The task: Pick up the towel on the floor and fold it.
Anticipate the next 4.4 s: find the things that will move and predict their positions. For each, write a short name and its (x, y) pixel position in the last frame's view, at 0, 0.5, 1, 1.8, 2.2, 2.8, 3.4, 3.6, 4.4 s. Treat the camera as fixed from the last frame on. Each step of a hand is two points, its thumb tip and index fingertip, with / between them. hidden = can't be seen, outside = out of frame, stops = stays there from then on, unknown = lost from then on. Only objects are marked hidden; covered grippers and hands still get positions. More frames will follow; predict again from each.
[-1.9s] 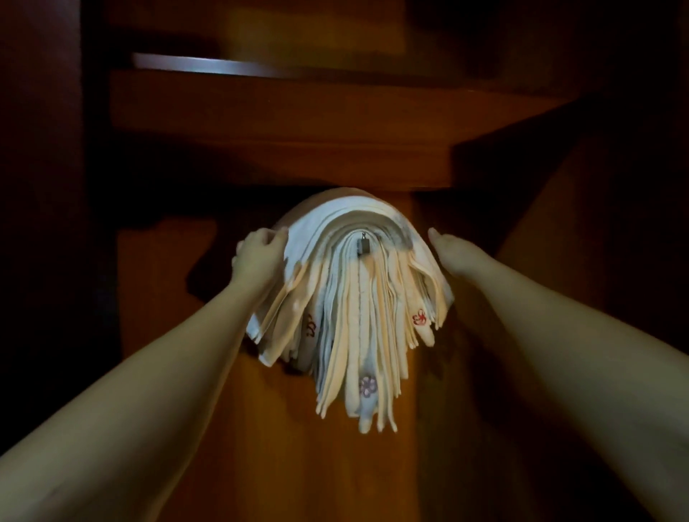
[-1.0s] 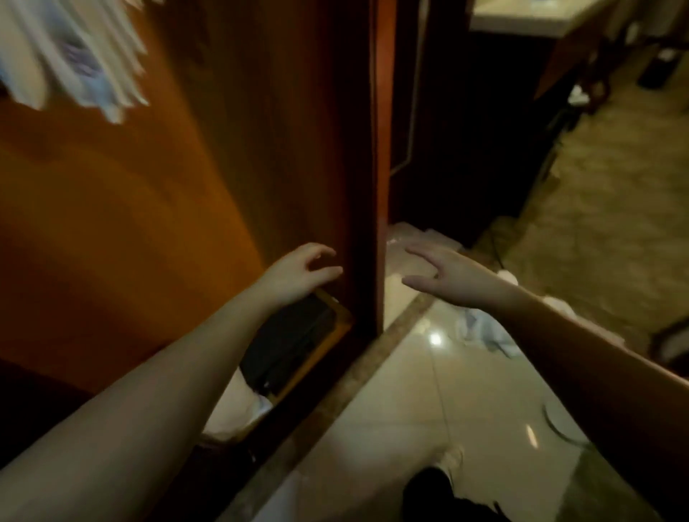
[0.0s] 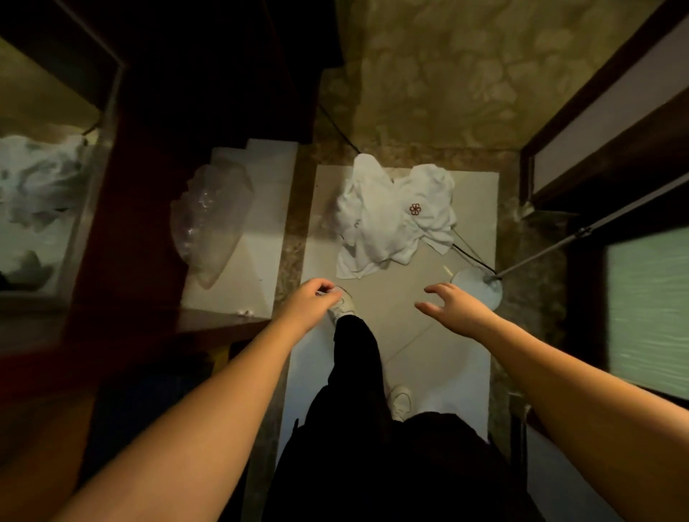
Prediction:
white towel with blue flower emblem: (378, 223) (378, 223) (378, 223) (376, 205) (354, 177) (334, 105) (281, 66) (252, 156) hidden
left hand: (340, 290)/(338, 289) (347, 204)/(348, 207) (374, 208)/(362, 214) (363, 172)/(374, 171) (335, 120)/(350, 126) (271, 75)/(287, 85) outside unknown
right hand: (416, 303)/(426, 291) (403, 213)/(412, 220) (401, 204)/(404, 217) (406, 185)/(394, 204) (391, 165)/(384, 189) outside unknown

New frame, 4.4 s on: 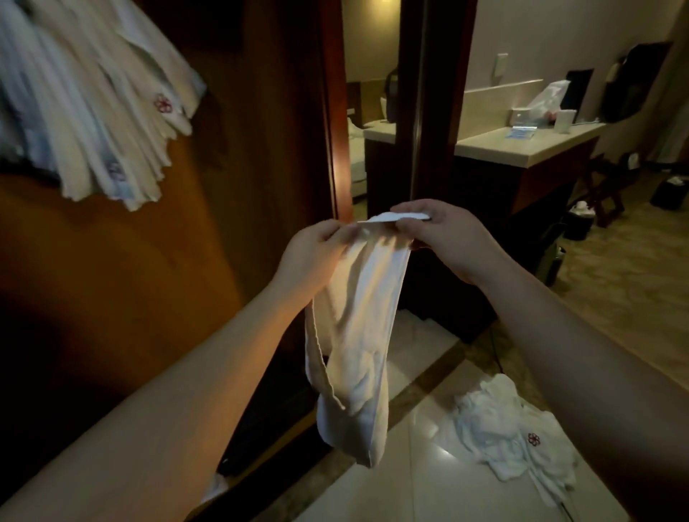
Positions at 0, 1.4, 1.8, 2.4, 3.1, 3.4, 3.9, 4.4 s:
white towel with blue flower emblem: (355, 328) (216, 393) (213, 432) outside outside outside (226, 502) (263, 480)
left hand: (358, 221)/(365, 241) (47, 391)/(47, 402) (28, 437)/(48, 441) (130, 460)/(149, 462) (64, 498)/(148, 477) (51, 507)/(169, 482) (186, 514)/(188, 493) (195, 514)/(216, 489)
right hand: (396, 217)/(391, 211) (320, 242)/(320, 246) (326, 297)/(324, 300) (198, 422)/(184, 423) (148, 480)/(152, 442) (158, 476)/(142, 454) (199, 404)/(176, 412) (230, 384)/(224, 388)

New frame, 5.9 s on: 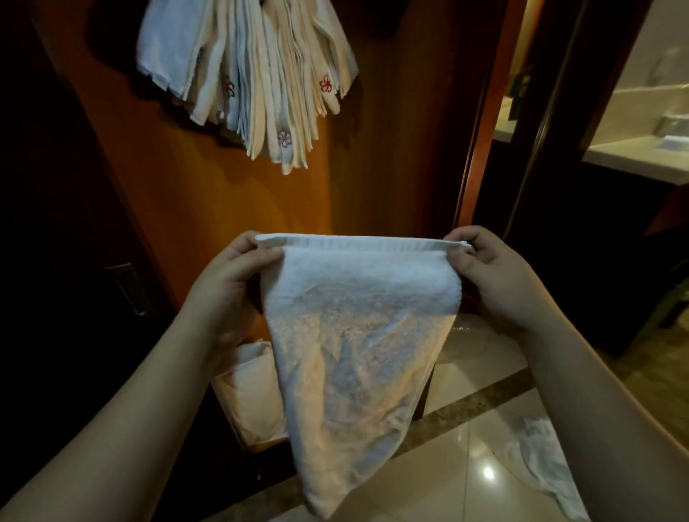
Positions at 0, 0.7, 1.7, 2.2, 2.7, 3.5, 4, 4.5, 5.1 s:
white towel with blue flower emblem: (358, 344) (357, 360) (351, 393) (353, 428) (354, 393) (358, 346) (324, 304) (332, 292) (345, 278)
left hand: (286, 254)/(279, 251) (279, 251)/(301, 250) (326, 345)/(339, 345) (319, 357)/(342, 356) (324, 326)/(315, 303) (352, 270)/(358, 272) (327, 208)/(319, 210) (315, 166)/(320, 167) (309, 154)/(329, 152)
right hand: (448, 243)/(439, 237) (428, 257)/(390, 263) (377, 349)/(356, 343) unknown

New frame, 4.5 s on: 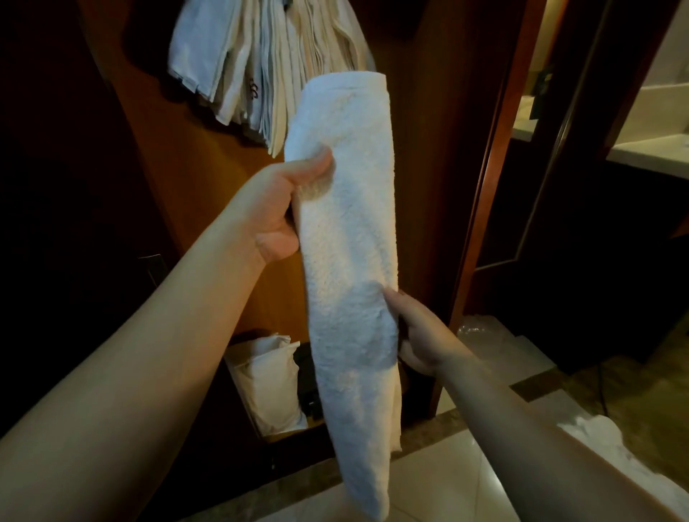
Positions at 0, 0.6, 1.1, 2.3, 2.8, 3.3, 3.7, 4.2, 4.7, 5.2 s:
white towel with blue flower emblem: (350, 280) (363, 265) (372, 287) (392, 325) (383, 267) (372, 187) (379, 164) (401, 194) (378, 213) (365, 248)
left hand: (337, 159)/(341, 161) (332, 148)/(350, 146) (354, 158)/(346, 164) (306, 207)/(332, 232) (362, 275)/(369, 266) (373, 245)/(345, 212) (355, 240)/(334, 206) (290, 279)/(290, 280) (237, 271)/(238, 254) (214, 289)/(217, 310)
right hand: (369, 294)/(357, 287) (388, 298)/(383, 262) (382, 320)/(359, 307) (399, 275)/(364, 275) (403, 223)/(384, 210) (371, 126)/(368, 137) (381, 98)/(379, 108) (454, 103)/(450, 116) (464, 148)/(458, 147) (456, 197)/(436, 201)

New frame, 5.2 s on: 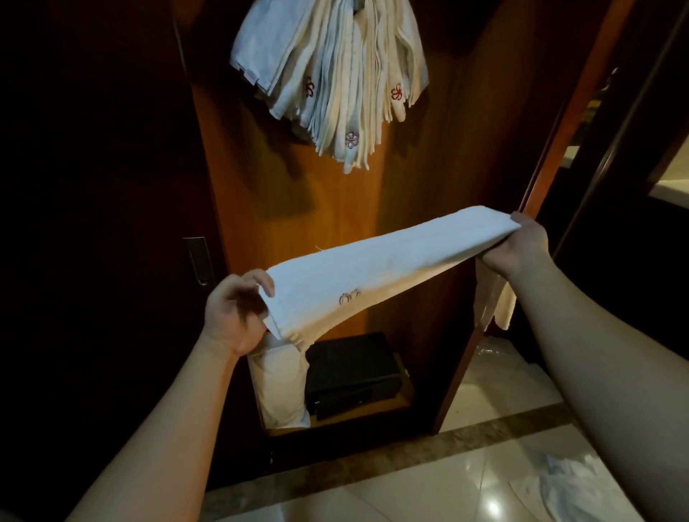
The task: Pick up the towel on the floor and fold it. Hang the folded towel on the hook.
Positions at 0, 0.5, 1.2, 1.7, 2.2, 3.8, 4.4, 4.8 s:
white towel with blue flower emblem: (415, 255) (422, 208) (380, 125) (403, 73) (384, 29) outside outside outside
left hand: (269, 277)/(267, 298) (317, 335)/(311, 306) (379, 160)/(419, 165) (358, 91)/(377, 88) (340, 5)/(351, 20) unknown
right hand: (508, 216)/(485, 217) (492, 174)/(468, 176) (409, 79)/(410, 99) (442, 37)/(443, 55) (454, 19)/(439, 35) outside/(437, 17) unknown

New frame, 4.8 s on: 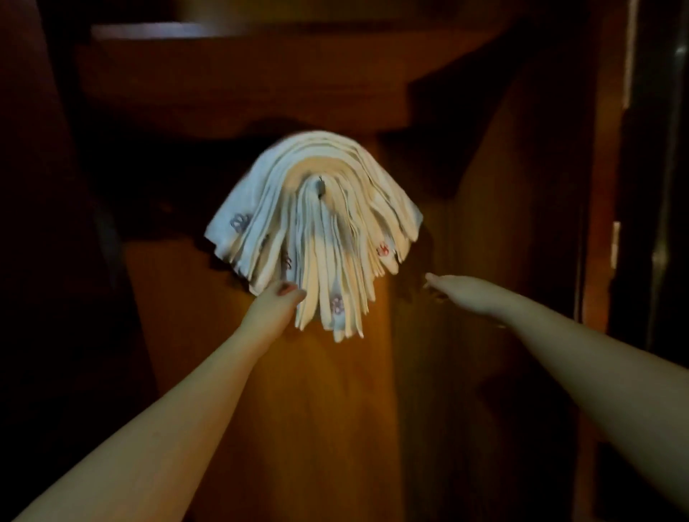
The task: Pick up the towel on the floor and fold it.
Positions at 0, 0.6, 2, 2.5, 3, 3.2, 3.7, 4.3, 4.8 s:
left hand: (303, 288)/(299, 282) outside outside outside outside outside outside outside outside
right hand: (423, 270)/(423, 286) outside outside outside outside outside outside outside outside

